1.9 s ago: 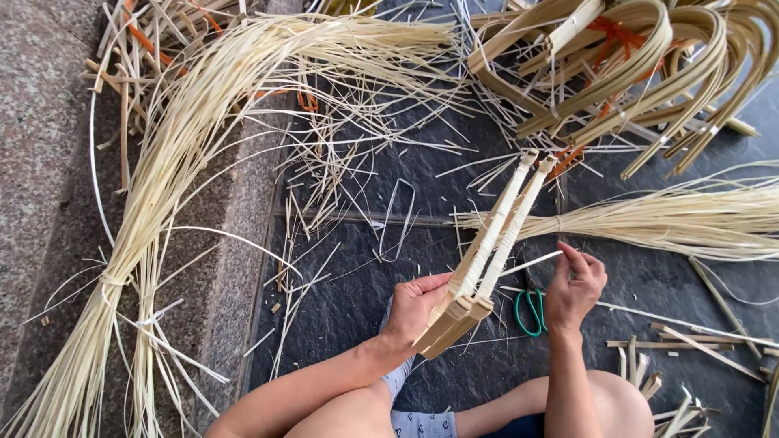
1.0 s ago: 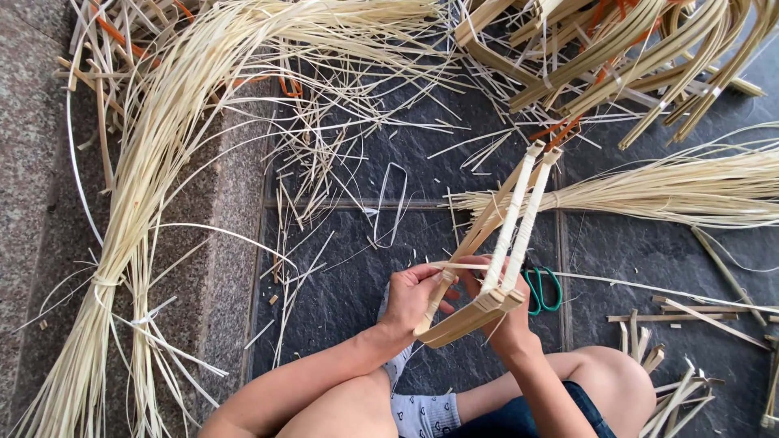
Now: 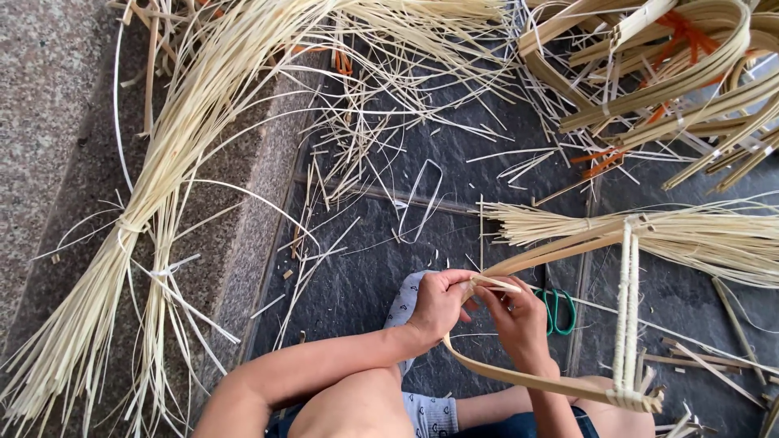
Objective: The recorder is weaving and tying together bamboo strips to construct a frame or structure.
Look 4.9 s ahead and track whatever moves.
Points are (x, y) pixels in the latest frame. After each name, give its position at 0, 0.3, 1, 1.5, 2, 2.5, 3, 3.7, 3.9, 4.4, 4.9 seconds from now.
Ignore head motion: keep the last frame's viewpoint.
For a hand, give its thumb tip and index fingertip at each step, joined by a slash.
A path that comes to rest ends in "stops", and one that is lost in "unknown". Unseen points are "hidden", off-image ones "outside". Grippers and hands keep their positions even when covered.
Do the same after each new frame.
bent bamboo frame: (554, 310) (554, 319) (553, 333) (550, 336) (561, 329) (497, 245) (518, 243) (477, 194) (433, 194) (428, 191) (446, 196)
green-handled scissors: (554, 304) (554, 304) (554, 304) (554, 304) (554, 304) (554, 304) (554, 304) (554, 304) (546, 300) (493, 342) (498, 349)
thin pale binding strip: (494, 282) (490, 283) (489, 284) (425, 374) (429, 366) (482, 381) (467, 348) (477, 320) (488, 276) (503, 260) (499, 263)
left hand: (471, 283)/(485, 279) (466, 278)/(479, 272) (463, 276)/(473, 270) (468, 285)/(480, 277) (461, 256)/(470, 240) (487, 306)/(503, 280) (495, 314)/(489, 310) (453, 265)/(473, 255) (445, 262)/(455, 238) (455, 268)/(460, 243) (463, 270)/(472, 244)
right hand: (482, 291)/(485, 280) (481, 288)/(484, 279) (468, 310)/(500, 283) (409, 419)/(414, 418) (420, 426)/(417, 412) (483, 340)/(484, 344) (471, 362)/(478, 387) (536, 316)/(532, 325) (543, 314)/(559, 300) (479, 336)/(481, 334) (477, 342)/(495, 333)

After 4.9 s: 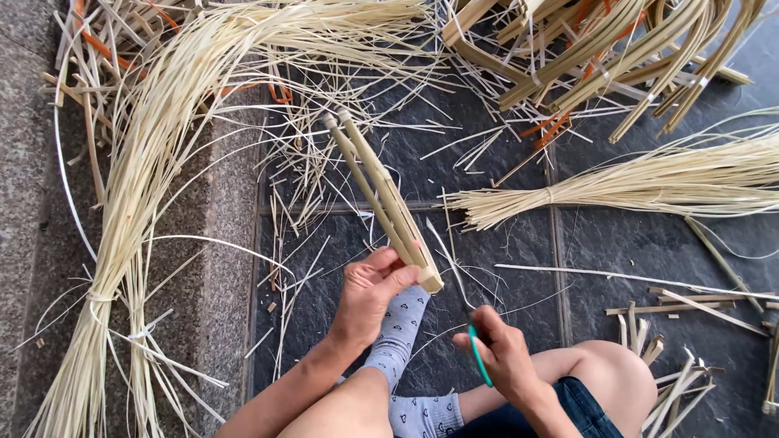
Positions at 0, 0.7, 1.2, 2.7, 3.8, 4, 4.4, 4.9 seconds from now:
bent bamboo frame: (385, 204) (400, 219) (400, 214) (408, 259) (455, 277) (458, 282) (462, 294) (457, 304)
green-handled scissors: (476, 341) (504, 312) (465, 329) (528, 285) stops
left hand: (415, 273)/(420, 246) (412, 281)/(418, 239) (421, 293)/(427, 255) (415, 275)/(436, 249) (398, 290)/(424, 297) (398, 295)/(421, 298) (397, 306)/(421, 309) (401, 327)/(423, 334)
right hand: (457, 337)/(474, 324) (485, 317)/(512, 300) (441, 355)/(472, 310) (403, 331)/(402, 318) (482, 282)/(483, 274) (485, 284)/(482, 273) (470, 276)/(473, 266) (466, 270)/(470, 258)

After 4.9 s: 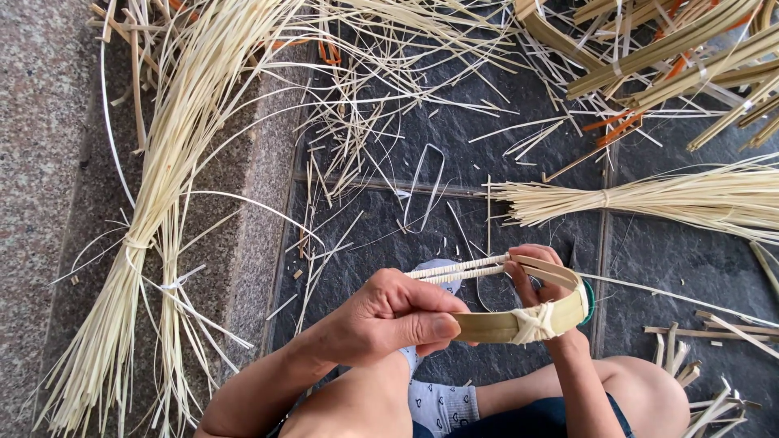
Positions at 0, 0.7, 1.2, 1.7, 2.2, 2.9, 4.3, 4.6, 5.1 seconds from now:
bent bamboo frame: (502, 302) (433, 200) (506, 263) (519, 276) (499, 281) (512, 275) (483, 288) (485, 288) (495, 268)
thin pale binding strip: (464, 238) (454, 248) (511, 342) (542, 332) (583, 365) (581, 379) (586, 289) (547, 284) (515, 366)
left hand: (451, 326)/(470, 335) (404, 235)/(426, 229) (487, 297)/(500, 298) (507, 315)/(518, 297) (528, 324)/(539, 316) (531, 302)/(533, 303) (515, 349)/(513, 337) (514, 349)/(528, 334) (523, 289)/(521, 294)
right hand: (508, 262)/(515, 250) (462, 236)/(465, 239) (510, 319)/(508, 306) (521, 326)/(516, 315) (568, 328)/(573, 306) (546, 347)/(541, 331) (527, 315)/(537, 315) (517, 303)/(519, 323) (523, 322)/(517, 317)

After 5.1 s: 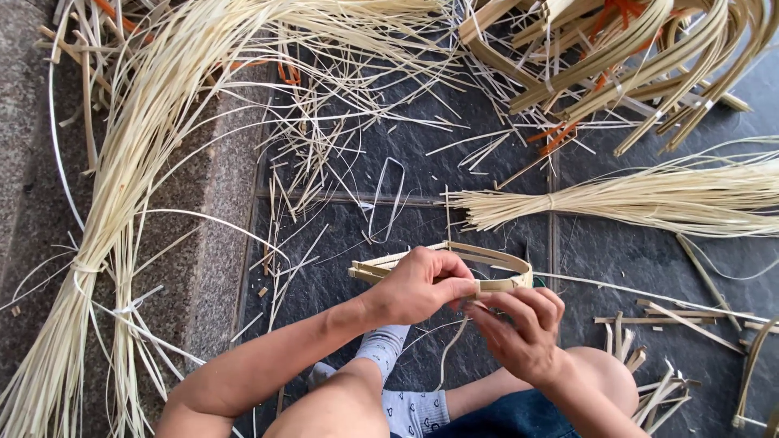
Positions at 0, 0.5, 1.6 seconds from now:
thin pale binding strip: (453, 341) (501, 279) (461, 338)
left hand: (474, 286)/(473, 292) (475, 312)/(492, 304) (475, 307)/(478, 309)
right hand: (476, 318)/(470, 312) (481, 299)/(487, 289) (502, 277)/(501, 273)

